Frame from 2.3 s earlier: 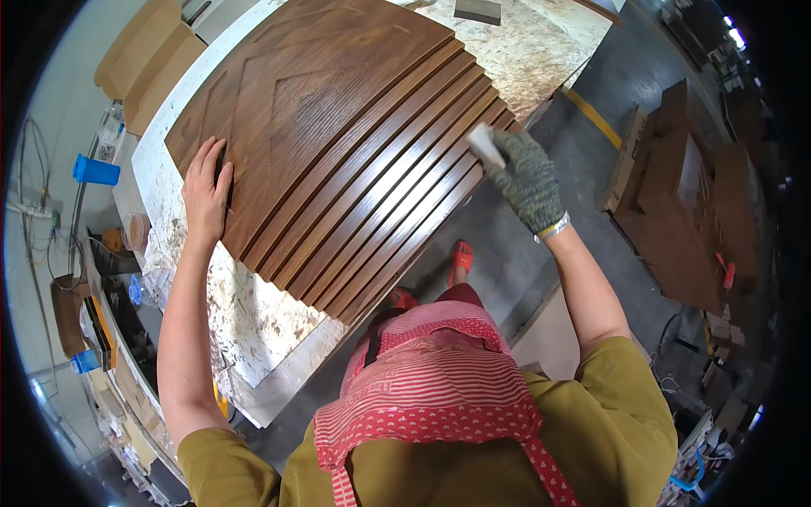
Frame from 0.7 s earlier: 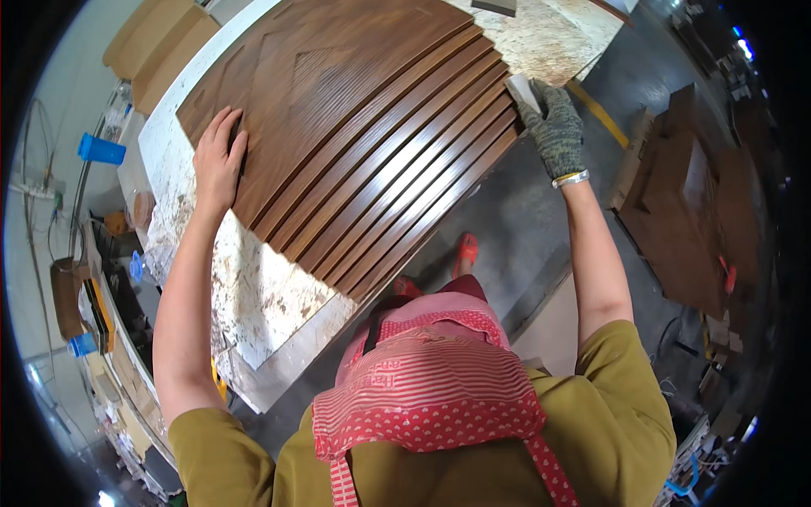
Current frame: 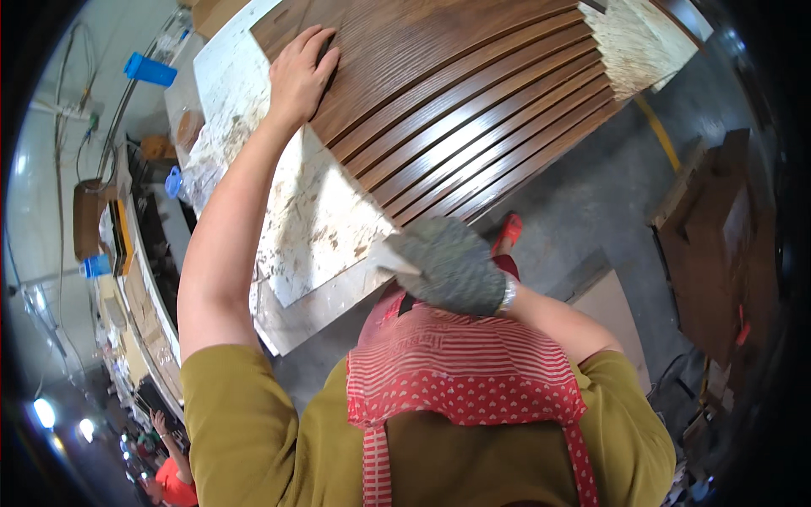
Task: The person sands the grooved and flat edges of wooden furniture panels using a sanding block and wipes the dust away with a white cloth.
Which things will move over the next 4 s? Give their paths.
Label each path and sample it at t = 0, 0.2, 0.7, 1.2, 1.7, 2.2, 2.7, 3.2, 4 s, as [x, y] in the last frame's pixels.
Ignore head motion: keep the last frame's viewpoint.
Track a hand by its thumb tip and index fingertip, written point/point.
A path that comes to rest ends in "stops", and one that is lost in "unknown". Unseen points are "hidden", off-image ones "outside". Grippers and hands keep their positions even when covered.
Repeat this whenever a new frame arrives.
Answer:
small white-grey sanding block: [394, 257] [573, 118] [570, 97] [494, 146] [531, 139] [559, 88] [522, 103] [472, 151] [598, 48]
left hand: [332, 52]/[327, 31] [328, 53]/[324, 33] [325, 58]/[320, 37] [334, 52]/[328, 32] [324, 54]/[319, 33] [311, 63]/[304, 41] [320, 58]/[314, 36] [318, 57]/[313, 35] [313, 61]/[308, 39]
right hand: [397, 272]/[393, 232] [574, 137]/[589, 111] [580, 104]/[594, 76] [498, 168]/[507, 134] [533, 158]/[544, 122] [560, 102]/[570, 75] [525, 123]/[535, 91] [478, 178]/[480, 131] [596, 54]/[612, 41]

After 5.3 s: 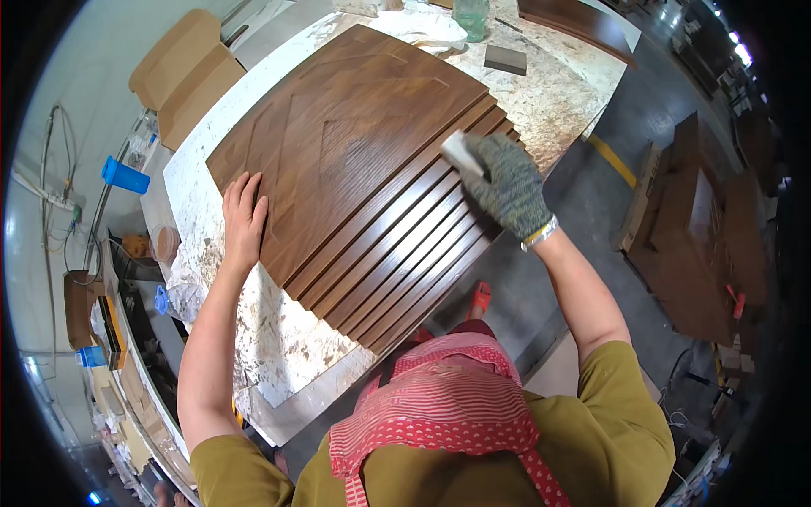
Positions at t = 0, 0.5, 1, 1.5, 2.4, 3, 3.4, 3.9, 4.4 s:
small white-grey sanding block: [461, 153] [389, 223] [468, 144] [438, 148] hidden hidden [247, 342] hidden hidden
white cloth: [419, 29] [419, 29] [419, 29] [419, 29] [419, 29] [419, 29] [419, 29] [406, 31] [532, 60]
left hand: [263, 200]/[257, 176] [270, 194]/[262, 172] [266, 196]/[261, 174] [263, 200]/[258, 177] [294, 180]/[284, 156] [275, 193]/[266, 172] [264, 206]/[255, 183] [269, 210]/[251, 187] [270, 203]/[252, 181]
right hand: [470, 173]/[476, 142] [405, 235]/[402, 210] [467, 160]/[479, 132] [451, 157]/[456, 121] [289, 360]/[285, 343] [320, 403]/[308, 383] [523, 101]/[519, 92] [421, 55]/[424, 45] [559, 45]/[543, 20]

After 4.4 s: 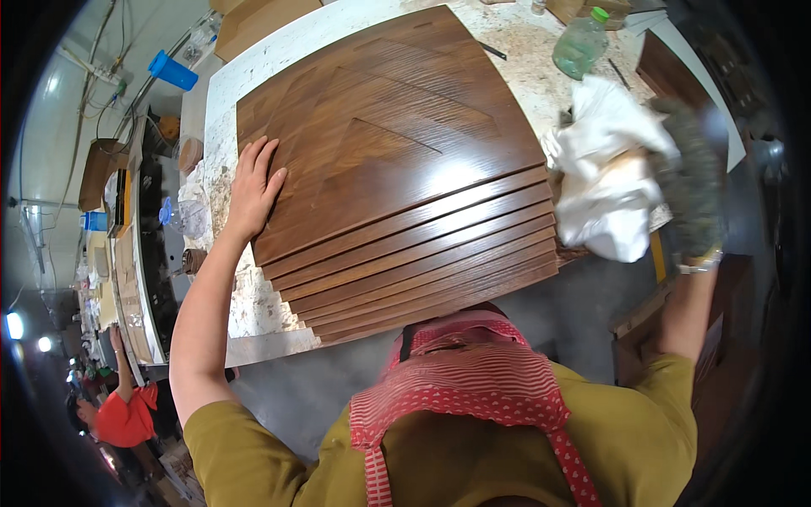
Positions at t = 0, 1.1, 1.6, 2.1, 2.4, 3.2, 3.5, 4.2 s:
white cloth: [610, 169] [279, 257] [386, 195] [408, 248] [351, 260] [580, 210] [422, 267] [557, 254]
left hand: [282, 172]/[273, 142] [272, 143]/[290, 127] [290, 134]/[296, 114] [295, 153]/[292, 125] stops
right hand: [656, 151]/[654, 113] [272, 293]/[256, 267] [436, 206]/[446, 177] [465, 254]/[477, 210] [383, 273]/[386, 247] [612, 197]/[615, 172] [431, 273]/[436, 247] [579, 245]/[582, 220]

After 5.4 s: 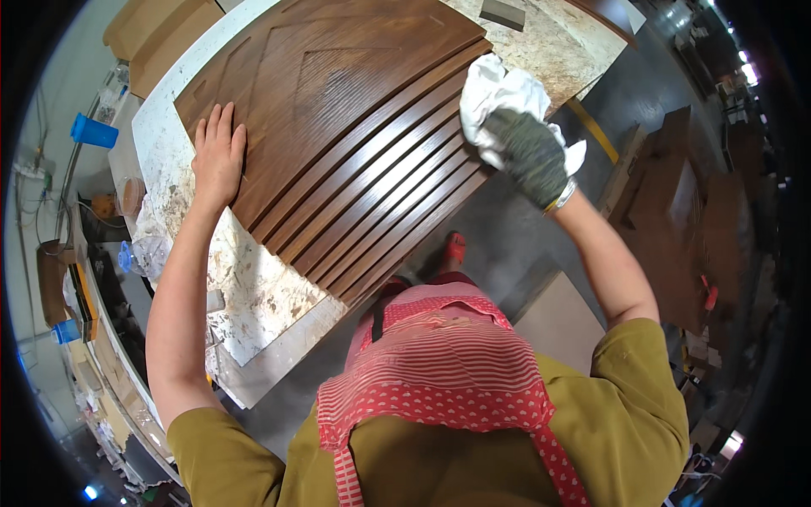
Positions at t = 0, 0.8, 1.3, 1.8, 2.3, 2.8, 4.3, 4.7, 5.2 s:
white cloth: [507, 108] [402, 251] [364, 265] [374, 272] [492, 170] [343, 309] [458, 158] [559, 105] [567, 100]
left hand: [240, 129]/[227, 105] [248, 119]/[233, 96] [250, 117]/[234, 94] [250, 116]/[235, 93] [252, 117]/[233, 98] [251, 117]/[233, 92] [234, 134]/[221, 109] [233, 137]/[220, 111] [230, 141]/[217, 115]
right hand: [496, 140]/[494, 113] [441, 242]/[421, 218] [365, 290]/[365, 262] [350, 313]/[351, 270] [506, 172]/[501, 148] [363, 315]/[344, 296] [472, 186]/[461, 158] [554, 117]/[547, 94] [575, 116]/[567, 93]

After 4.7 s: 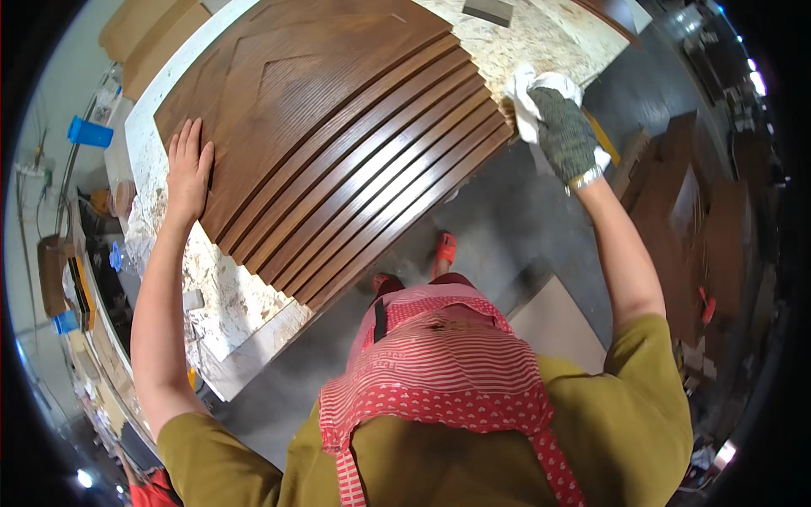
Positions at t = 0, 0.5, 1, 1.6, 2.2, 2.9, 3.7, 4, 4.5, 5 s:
white cloth: [542, 108] [551, 102] [366, 269] [430, 195] [319, 338] [390, 296] [341, 310] [322, 309] [523, 140] [540, 114]
left hand: [207, 147]/[196, 121] [204, 150]/[193, 124] [212, 137]/[199, 110] [217, 132]/[201, 107] [220, 122]/[204, 96] [225, 121]/[208, 102] [225, 123]/[209, 103] [221, 129]/[206, 104] [213, 141]/[199, 117] unknown
right hand: [535, 120]/[529, 95] [561, 119]/[552, 94] [379, 314]/[355, 294] [420, 244]/[408, 221] [335, 364]/[319, 349] [387, 302]/[380, 272] [328, 340]/[309, 318] [307, 323]/[310, 289] [536, 140]/[534, 124] [543, 132]/[538, 111]

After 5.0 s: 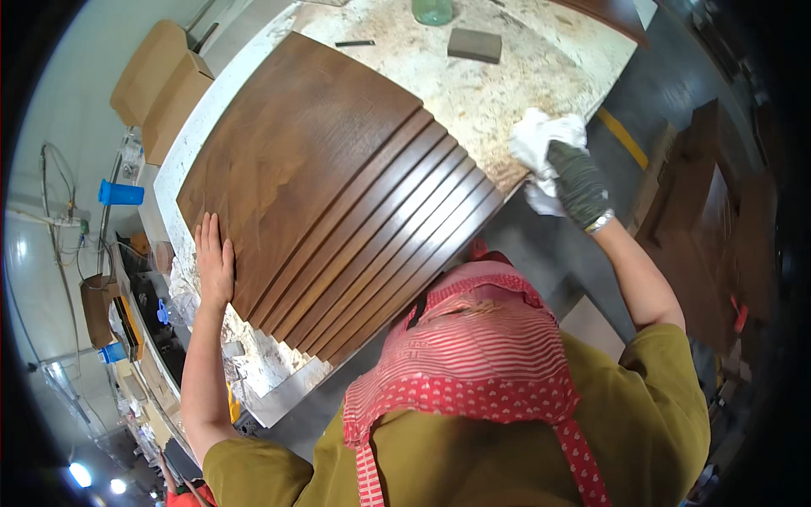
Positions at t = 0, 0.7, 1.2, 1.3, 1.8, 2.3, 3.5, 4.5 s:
white cloth: [545, 152] [512, 131] [500, 35] [532, 36] stops
stack of brown wooden panels: [336, 196] [336, 196] [336, 196] [336, 196] [326, 192] [331, 179] [341, 208] [309, 219]
right hand: [545, 178]/[539, 156] [492, 169]/[483, 142] [491, 23]/[486, 0] [452, 32]/[447, 11] [366, 78]/[363, 77] [373, 93]/[380, 74] [459, 270]/[463, 273] [371, 131]/[370, 132]

